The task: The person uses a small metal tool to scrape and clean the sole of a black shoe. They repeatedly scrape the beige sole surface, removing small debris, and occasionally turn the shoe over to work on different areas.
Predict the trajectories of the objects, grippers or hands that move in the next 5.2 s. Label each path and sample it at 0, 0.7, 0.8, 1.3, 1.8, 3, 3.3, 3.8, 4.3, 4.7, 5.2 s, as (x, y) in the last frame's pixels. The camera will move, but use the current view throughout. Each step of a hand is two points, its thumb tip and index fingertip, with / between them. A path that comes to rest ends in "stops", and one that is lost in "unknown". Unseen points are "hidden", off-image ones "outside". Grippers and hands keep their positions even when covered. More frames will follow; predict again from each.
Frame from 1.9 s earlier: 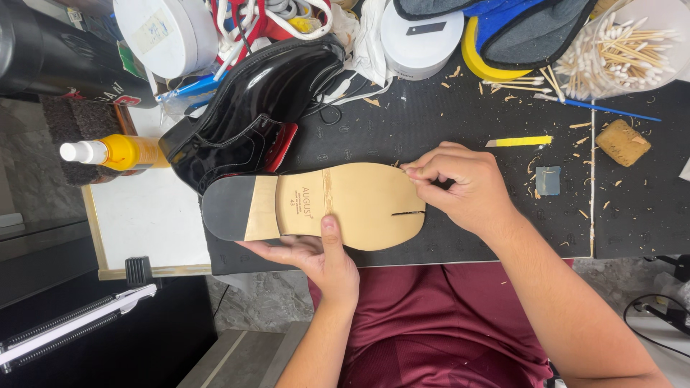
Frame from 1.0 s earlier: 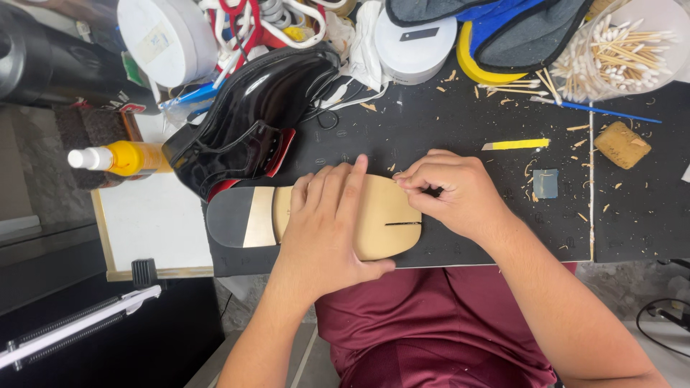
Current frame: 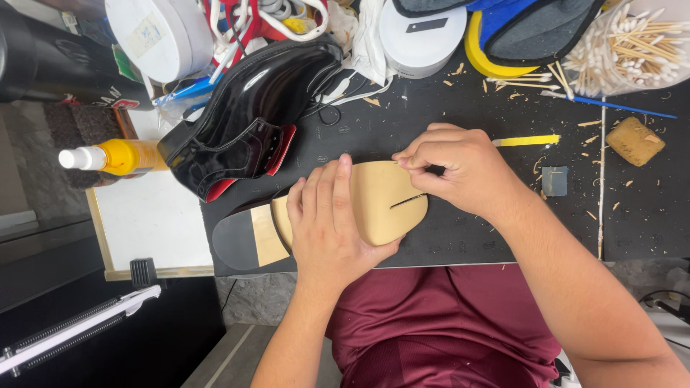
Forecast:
black shoe with beige sole: (321, 218) (320, 217) (321, 217) (322, 217) (324, 217) (329, 219) (330, 219) (330, 219) (330, 219) (333, 215) (342, 217)
small metal scraper blade: (398, 161) (406, 161) (406, 162) (413, 163) (418, 165) (422, 167) (422, 168) (425, 175) (441, 171) (450, 188) (453, 187)
left hand: (399, 231)/(343, 158) (397, 231)/(341, 160) (398, 229)/(340, 161) (398, 223)/(341, 163) (399, 223)/(340, 164) (400, 220)/(333, 168) (400, 217)/(332, 168) (402, 215)/(334, 167) (401, 215)/(321, 166) (406, 228)/(313, 157) (415, 233)/(316, 167)
right hand: (409, 173)/(416, 169) (414, 176)/(423, 171) (415, 176)/(425, 172) (422, 178)/(430, 175) (425, 180)/(433, 181) (427, 180)/(428, 177) (427, 181)/(429, 179) (427, 185)/(430, 182) (447, 180)/(448, 172) (459, 185)/(458, 168) (464, 193)/(461, 179)

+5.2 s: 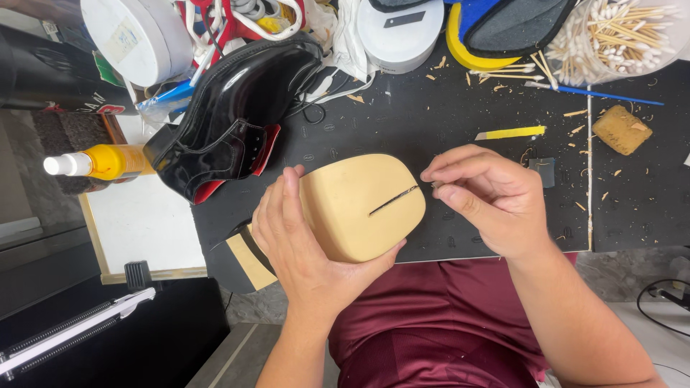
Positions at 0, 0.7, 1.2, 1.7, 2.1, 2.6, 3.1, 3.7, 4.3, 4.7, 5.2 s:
black shoe with beige sole: (321, 221) (333, 208) (325, 213) (361, 195) (405, 179) (383, 160) (388, 151) stops
small metal scraper blade: (434, 185) (421, 165) (422, 172) (467, 191) (499, 187) (448, 209) (448, 160) (438, 162) (436, 163) (436, 164) (429, 161)
left hand: (398, 233)/(289, 173) (381, 263)/(332, 173) (301, 265)/(229, 207) (315, 229)/(272, 138) (363, 213)/(319, 102) (377, 105)/(329, 58) (378, 112)/(338, 53) (374, 118)/(340, 59) (371, 118)/(337, 60) stops
right hand: (445, 191)/(441, 177) (426, 168)/(430, 163) (427, 174)/(431, 168) (471, 197)/(473, 190) (497, 194)/(506, 187) (450, 216)/(453, 211) (460, 166)/(459, 149) (448, 170)/(445, 154) (446, 169)/(442, 156) (450, 172)/(442, 160) (443, 168)/(434, 157)

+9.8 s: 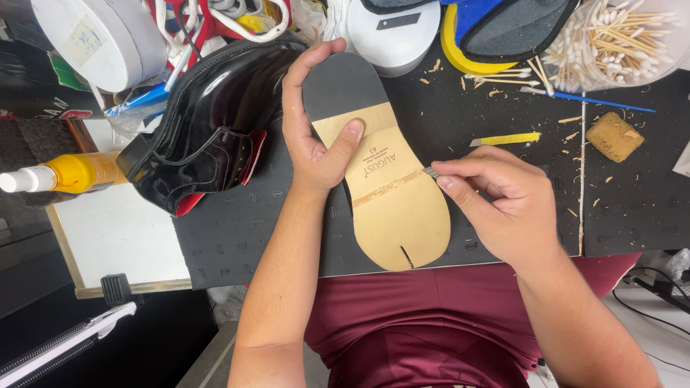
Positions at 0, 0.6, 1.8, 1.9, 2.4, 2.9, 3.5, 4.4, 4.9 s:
small metal scraper blade: (430, 171) (442, 172) (419, 178) (413, 181) (418, 178) (419, 183) (420, 183) (414, 182) (402, 191)
left hand: (360, 123)/(324, 59) (362, 120)/(317, 54) (397, 177)/(349, 110) (397, 178)/(349, 111) (394, 179)/(349, 107) (396, 176)/(350, 111) (398, 178)/(353, 114) (396, 177)/(351, 113) (390, 170)/(356, 115)
right hand: (443, 181)/(436, 166) (456, 181)/(449, 156) (428, 177)/(428, 171) (424, 184)/(422, 176) (423, 179)/(424, 173) (431, 181)/(425, 178) (427, 177)/(423, 176) (424, 186)/(421, 175) (421, 194)/(412, 189)

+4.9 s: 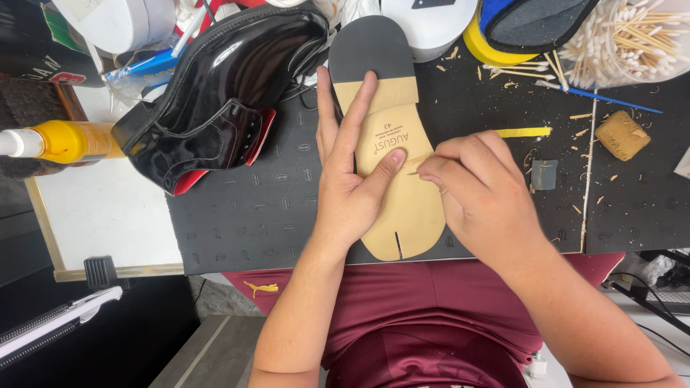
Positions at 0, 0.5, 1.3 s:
small metal scraper blade: (415, 174) (417, 172) (438, 155)
right hand: (434, 177)/(427, 171) (434, 180)/(425, 173) (451, 158)/(445, 147)

